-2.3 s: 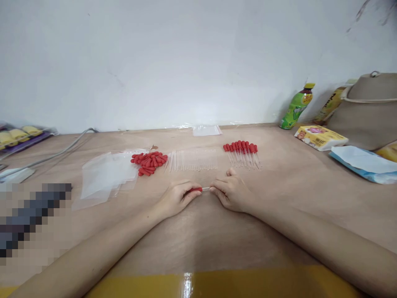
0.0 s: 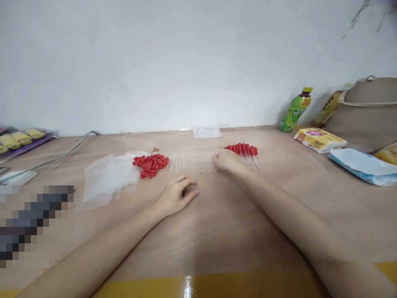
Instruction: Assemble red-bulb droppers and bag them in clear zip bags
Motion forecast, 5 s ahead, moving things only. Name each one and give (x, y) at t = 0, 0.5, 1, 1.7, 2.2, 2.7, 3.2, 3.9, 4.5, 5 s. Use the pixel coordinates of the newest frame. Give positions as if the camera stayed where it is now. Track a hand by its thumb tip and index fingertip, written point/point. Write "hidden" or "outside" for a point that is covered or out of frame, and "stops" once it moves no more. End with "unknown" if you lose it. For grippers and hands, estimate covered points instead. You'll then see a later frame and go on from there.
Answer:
red rubber bulb: hidden hidden (147, 158) (195, 183) (195, 182) (197, 189) (197, 191) (200, 180) (240, 147) hidden
clear dropper tube: (216, 161) (218, 168) (216, 171) (210, 180) (208, 183) (209, 189) (209, 190) (213, 182) hidden hidden
left hand: (197, 190)/(197, 186) (156, 168)/(148, 165) (157, 160)/(156, 153) (197, 185)/(198, 185) (198, 185)/(199, 185) (199, 190)/(202, 192) (200, 193)/(202, 191) (196, 187)/(198, 179) (197, 192)/(200, 189) (197, 192)/(200, 190)
right hand: (216, 157)/(218, 160) (224, 176)/(220, 170) (226, 175)/(220, 173) (218, 182)/(210, 180) (214, 187)/(208, 186) (214, 187)/(208, 189) (211, 189)/(209, 192) (215, 180)/(213, 185) (239, 150)/(242, 155) (214, 160)/(217, 160)

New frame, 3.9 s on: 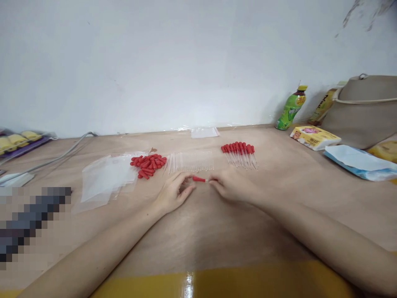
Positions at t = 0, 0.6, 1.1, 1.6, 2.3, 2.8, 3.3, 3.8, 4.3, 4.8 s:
red rubber bulb: (198, 179) (238, 146) hidden hidden hidden hidden hidden hidden hidden hidden
red rubber bulb: hidden hidden hidden hidden (148, 163) (189, 179) (192, 181) (194, 188) (195, 190) (227, 148)
clear dropper tube: hidden hidden hidden (215, 160) (218, 169) (213, 173) (206, 182) (207, 186) (206, 189) (235, 155)
left hand: (194, 186)/(197, 178) (195, 191)/(198, 188) (195, 191)/(198, 189) (173, 167)/(171, 168) (157, 166)/(151, 160) (191, 180)/(192, 171) (196, 185)/(197, 184) (198, 191)/(199, 190) (198, 192)/(200, 190) (195, 188)/(199, 185)
right hand: (213, 179)/(211, 184) (236, 149)/(240, 154) (212, 159)/(216, 159) (216, 156)/(217, 160) (220, 171)/(224, 172) (216, 177)/(215, 176) (210, 184)/(209, 186) (210, 185)/(209, 188) (206, 186)/(210, 193) (232, 153)/(235, 161)

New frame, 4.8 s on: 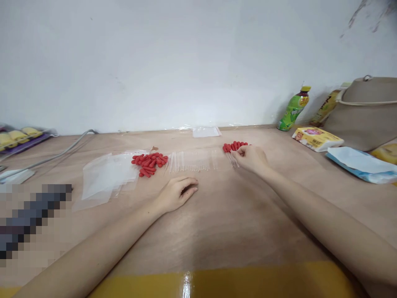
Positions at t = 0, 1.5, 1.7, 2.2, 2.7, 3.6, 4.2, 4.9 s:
red rubber bulb: hidden hidden hidden (143, 170) (170, 168) (195, 189) (196, 193) (196, 189)
clear dropper tube: hidden hidden (216, 154) (218, 173) (216, 172) (208, 188) (209, 192) (207, 189)
left hand: (195, 188)/(199, 185) (194, 187)/(197, 185) (174, 174)/(171, 176) (148, 174)/(147, 175) (172, 173)/(170, 172) (199, 191)/(202, 193) (202, 195)/(202, 195) (200, 193)/(202, 191)
right hand: (233, 153)/(236, 161) (216, 156)/(218, 159) (218, 154)/(221, 158) (225, 175)/(227, 179) (222, 177)/(218, 173) (216, 192)/(209, 190) (215, 191)/(211, 192) (208, 189)/(210, 198)

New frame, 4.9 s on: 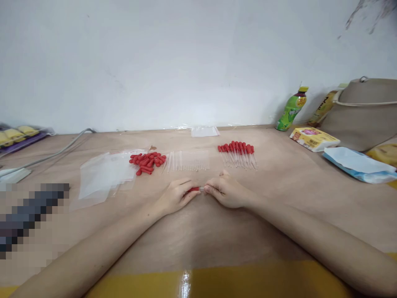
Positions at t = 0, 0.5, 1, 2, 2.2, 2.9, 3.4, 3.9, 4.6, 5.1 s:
red rubber bulb: (194, 189) (226, 141) hidden hidden hidden hidden hidden hidden hidden hidden
clear dropper tube: (205, 189) (232, 150) hidden hidden hidden hidden hidden hidden hidden hidden
red rubber bulb: hidden hidden hidden (143, 169) (144, 168) (169, 164) (191, 185) (192, 184) (191, 185) (191, 187)
clear dropper tube: hidden hidden hidden (209, 156) (215, 156) (214, 173) (204, 184) (205, 185) (206, 183) (206, 186)
left hand: (198, 192)/(200, 190) (192, 188)/(196, 185) (192, 189)/(198, 185) (148, 173)/(149, 174) (149, 171)/(149, 175) (171, 167)/(172, 163) (197, 189)/(198, 188) (196, 188)/(197, 186) (197, 189)/(196, 184) (197, 192)/(197, 188)
right hand: (206, 188)/(207, 197) (230, 150)/(232, 156) (224, 149)/(228, 154) (211, 154)/(212, 160) (219, 160)/(221, 166) (220, 176)/(217, 172) (212, 186)/(208, 185) (210, 189)/(205, 187) (211, 184)/(207, 184) (211, 186)/(209, 189)

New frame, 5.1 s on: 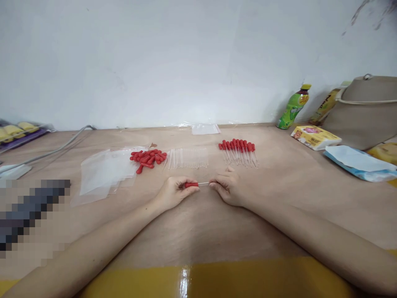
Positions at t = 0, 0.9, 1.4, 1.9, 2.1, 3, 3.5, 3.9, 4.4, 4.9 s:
red rubber bulb: (192, 185) (203, 168) (236, 143) hidden hidden hidden hidden hidden hidden hidden
clear dropper tube: (207, 184) (216, 174) hidden hidden hidden hidden hidden hidden hidden hidden
red rubber bulb: (140, 169) (140, 169) (140, 169) (140, 169) (140, 169) (139, 170) (195, 181) (194, 182) (197, 185) (194, 178)
clear dropper tube: hidden hidden hidden hidden hidden (209, 154) (212, 174) (208, 182) (209, 185) (207, 178)
left hand: (198, 189)/(198, 185) (196, 186)/(196, 171) (196, 186)/(196, 184) (196, 186)/(196, 185) (179, 175)/(173, 178) (144, 175)/(140, 170) (199, 184)/(198, 187) (199, 185)/(199, 185) (199, 186)/(203, 187) (198, 182)/(200, 177)
right hand: (212, 183)/(210, 186) (220, 174)/(222, 181) (234, 148)/(237, 154) (214, 156)/(215, 158) (207, 156)/(208, 153) (210, 156)/(210, 157) (219, 177)/(216, 177) (215, 186)/(212, 187) (216, 184)/(212, 186) (213, 178)/(210, 180)

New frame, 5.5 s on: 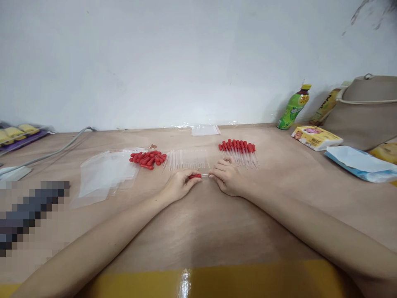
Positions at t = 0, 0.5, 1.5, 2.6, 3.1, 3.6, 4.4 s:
red rubber bulb: (195, 176) (196, 178) (217, 147) (221, 145) stops
clear dropper tube: (208, 175) (207, 177) (226, 158) hidden hidden hidden hidden
pile of red rubber bulbs: (148, 159) (148, 159) (148, 159) (148, 159) (155, 159) (164, 161) (169, 160)
left hand: (200, 178)/(201, 177) (201, 179)/(203, 176) (199, 185)/(203, 174) (178, 159)/(178, 159) (154, 150)/(153, 147) (166, 153)/(167, 157) (174, 167)/(168, 169)
right hand: (211, 175)/(210, 177) (208, 175)/(210, 179) (227, 158)/(228, 162) (214, 156)/(216, 160) (207, 158)/(211, 161) (211, 158)/(215, 161) (218, 158)/(220, 160)

